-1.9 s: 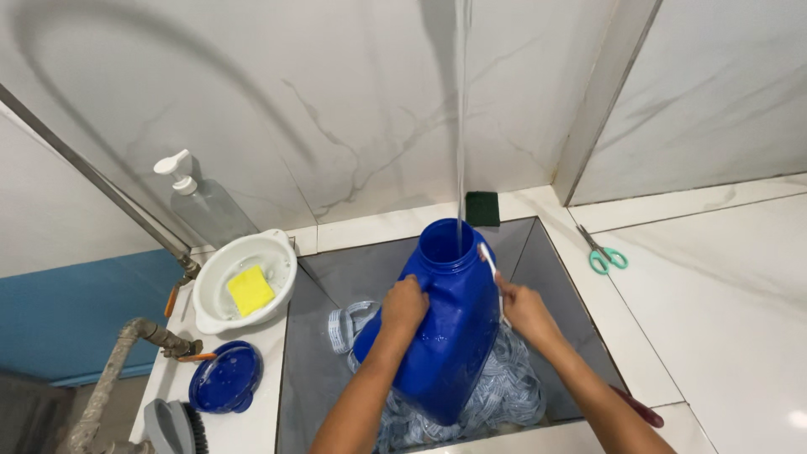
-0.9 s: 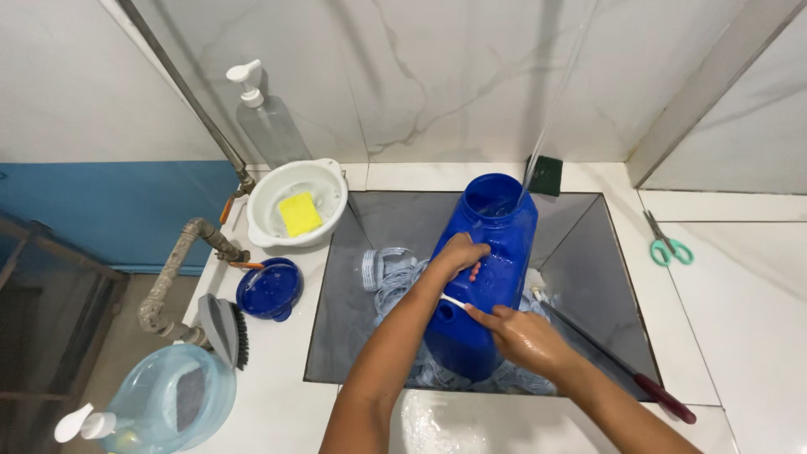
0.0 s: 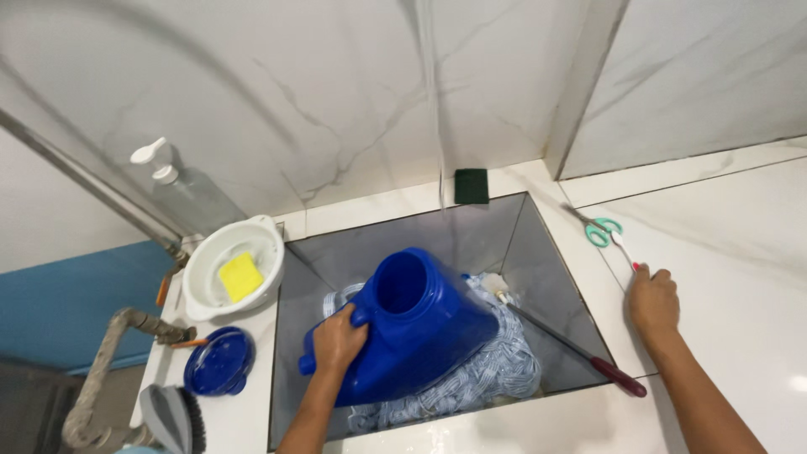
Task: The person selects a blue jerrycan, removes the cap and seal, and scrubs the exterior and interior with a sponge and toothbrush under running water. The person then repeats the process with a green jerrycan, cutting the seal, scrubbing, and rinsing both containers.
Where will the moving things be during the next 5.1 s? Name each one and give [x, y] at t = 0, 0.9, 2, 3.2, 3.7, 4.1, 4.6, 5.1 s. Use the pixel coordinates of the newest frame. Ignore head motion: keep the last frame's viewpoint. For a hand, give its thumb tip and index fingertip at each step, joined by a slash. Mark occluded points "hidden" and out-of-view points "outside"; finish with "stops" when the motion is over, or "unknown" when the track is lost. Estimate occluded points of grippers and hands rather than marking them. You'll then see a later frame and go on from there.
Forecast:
blue jerrycan: [410, 330] [286, 343] [300, 341] [308, 332] [320, 332] [316, 343] [309, 364] [315, 350]
red and white toothbrush: [633, 264] [649, 279] stops
green-handled scissors: [595, 226] [502, 261] [468, 287] [423, 264] [411, 257] [421, 254] [437, 280] [569, 248]
white plastic seal: hidden [419, 287] [430, 295] [417, 273] [426, 282] [432, 289] [429, 301] hidden
left hand: [366, 319]/[358, 306] [128, 330]/[131, 337] [132, 323]/[132, 321] [155, 333]/[150, 344] [182, 338]/[166, 345] [171, 349]/[164, 359] [158, 361]/[151, 365] [186, 355]/[178, 360]
right hand: [640, 279]/[645, 264] [515, 275]/[507, 253] [488, 300]/[490, 288] [431, 274]/[438, 263] [416, 274]/[413, 260] [422, 276]/[424, 268] [434, 287]/[429, 281] [562, 258]/[586, 249]

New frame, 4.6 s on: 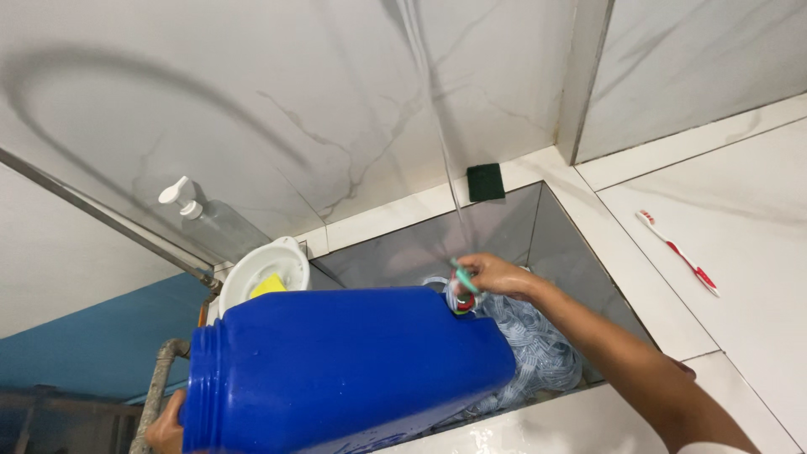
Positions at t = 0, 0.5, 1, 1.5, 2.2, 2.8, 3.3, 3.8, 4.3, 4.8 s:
blue jerrycan: [347, 368] [350, 354] [350, 348] [350, 360] [322, 350] [384, 375] [388, 426] [393, 424] [390, 437] [398, 452]
red and white toothbrush: [676, 250] [676, 250] [582, 259] [490, 267] [485, 278] [514, 307] [507, 305] [508, 301] [510, 302] [532, 333]
green-handled scissors: [462, 274] [592, 225] [610, 227] stops
left hand: [207, 380]/[201, 385] [231, 372]/[224, 377] [241, 377]/[231, 380] [207, 373]/[202, 369] [189, 375]/[190, 385] [265, 399]/[250, 386] outside outside outside outside
right hand: [460, 281]/[454, 276] [586, 236]/[610, 224] [658, 231]/[652, 221] [498, 270]/[489, 263] [480, 279]/[472, 273] [525, 306]/[518, 300] [513, 308]/[511, 304] [512, 302]/[510, 296] [519, 301]/[514, 295] [536, 330]/[531, 323]

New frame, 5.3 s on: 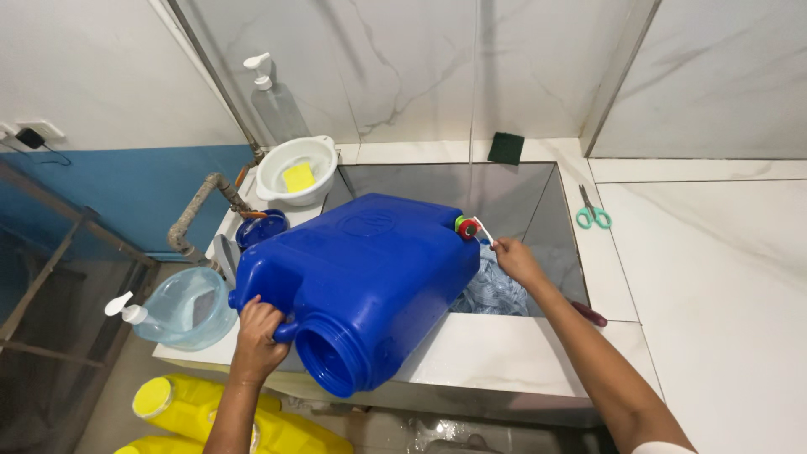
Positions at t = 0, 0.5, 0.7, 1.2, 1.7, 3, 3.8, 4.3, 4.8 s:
blue jerrycan: [357, 284] [357, 276] [361, 275] [387, 253] [435, 228] [377, 212] [385, 237] [426, 218] [452, 234]
red and white toothbrush: [490, 240] [503, 227] [509, 218] [638, 218] stops
dark green scouring pad: [506, 149] [506, 149] [506, 149] [506, 149] [506, 149] [474, 205] [491, 165] [502, 138] [487, 135]
left hand: [290, 328]/[285, 320] [285, 318]/[282, 312] [289, 311]/[283, 307] [341, 230]/[334, 229] [433, 190]/[419, 196] [330, 233]/[328, 221] [318, 278]/[320, 261] [406, 229]/[406, 224] [466, 211]/[453, 208]
right hand: [495, 242]/[494, 244] [515, 238]/[509, 230] [523, 225]/[520, 219] [587, 201]/[587, 201] [468, 139]/[461, 148] [481, 184]/[474, 182] [454, 229]/[440, 243] [494, 138]/[493, 141] [446, 165]/[447, 180]

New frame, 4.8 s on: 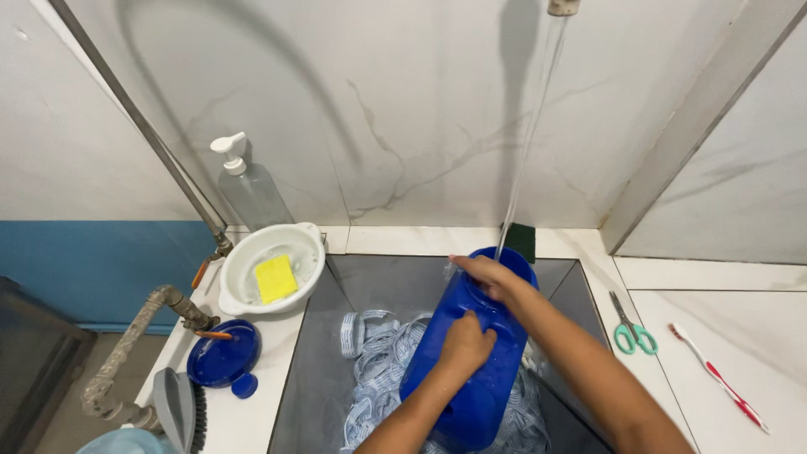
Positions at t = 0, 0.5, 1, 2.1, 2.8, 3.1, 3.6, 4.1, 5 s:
blue jerrycan: [469, 353] [456, 349] [464, 346] [443, 342] [457, 300] [492, 282] [500, 295] [517, 281] [528, 287]
orange valve handle: [214, 334] [214, 334] [214, 334] [214, 334] [214, 334] [214, 334] [209, 317] [199, 316] [203, 321]
left hand: [490, 331]/[471, 322] [444, 317]/[422, 304] [472, 314]/[445, 305] [333, 362]/[338, 381] [246, 273]/[268, 249] [251, 203]/[268, 199] [201, 302]/[205, 302] [185, 301]/[182, 290] [187, 308]/[182, 303]
right hand: [460, 264]/[460, 281] [474, 336]/[503, 317] [466, 258]/[469, 281] [460, 278]/[459, 241] [457, 269]/[465, 258] [446, 324]/[452, 312] [464, 348]/[471, 338] [469, 343]/[475, 333] [481, 355]/[492, 343]

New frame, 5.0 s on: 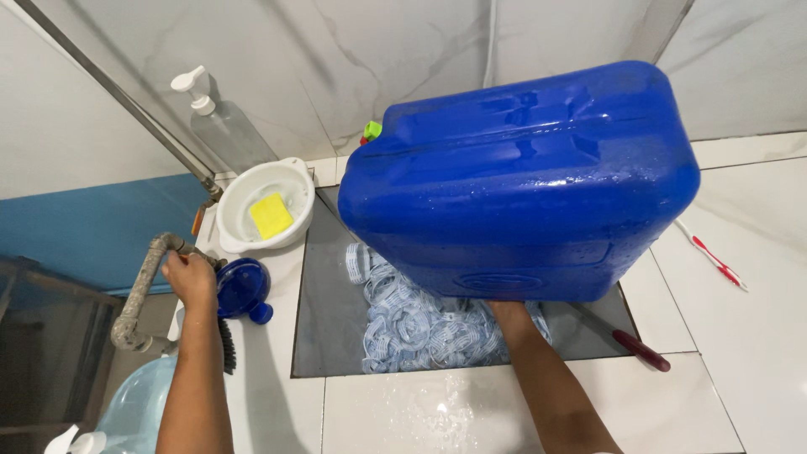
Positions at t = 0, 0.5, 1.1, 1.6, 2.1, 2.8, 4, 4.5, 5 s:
blue jerrycan: [517, 187] [516, 184] [526, 157] [450, 251] [501, 258] [521, 265] [498, 265] stops
small blue cap: [261, 313] [261, 313] [261, 313] [253, 321] [383, 207] [476, 170] [404, 241] stops
left hand: [191, 254]/[185, 251] [218, 248]/[194, 249] [377, 243]/[376, 230] [268, 314]/[239, 319] [373, 195]/[380, 195] [474, 167]/[482, 162] [417, 241]/[403, 231] [426, 252]/[412, 237] [425, 246]/[406, 248]
right hand: [478, 258]/[488, 246] [488, 256]/[492, 241] [521, 244]/[519, 221] [546, 229]/[552, 197] [497, 253]/[487, 219] [498, 255]/[505, 232] [470, 249]/[473, 231] stops

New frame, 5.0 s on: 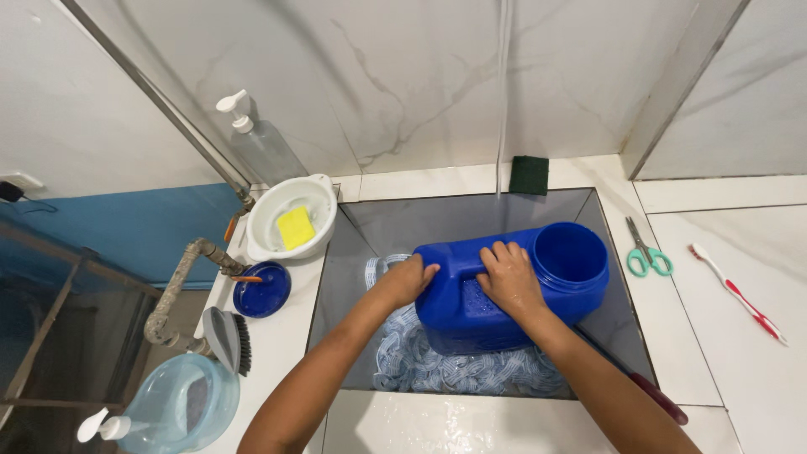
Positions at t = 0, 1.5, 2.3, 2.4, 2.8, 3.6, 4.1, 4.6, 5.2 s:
blue jerrycan: [507, 290] [509, 291] [490, 287] [495, 288] outside outside outside hidden hidden
large round blue lid: [261, 290] [261, 290] [261, 290] [261, 290] [261, 290] [261, 290] [261, 290] [261, 290] [377, 267]
small blue cap: [422, 266] [427, 280] [409, 239] [409, 212] outside hidden hidden hidden hidden
left hand: [438, 270]/[421, 270] [430, 299]/[439, 286] [495, 254]/[495, 237] [512, 243]/[517, 216] outside unknown
right hand: [484, 272]/[487, 255] [491, 284]/[491, 267] [705, 341]/[702, 302] outside outside outside outside [613, 336]/[595, 332] [504, 186]/[498, 192]

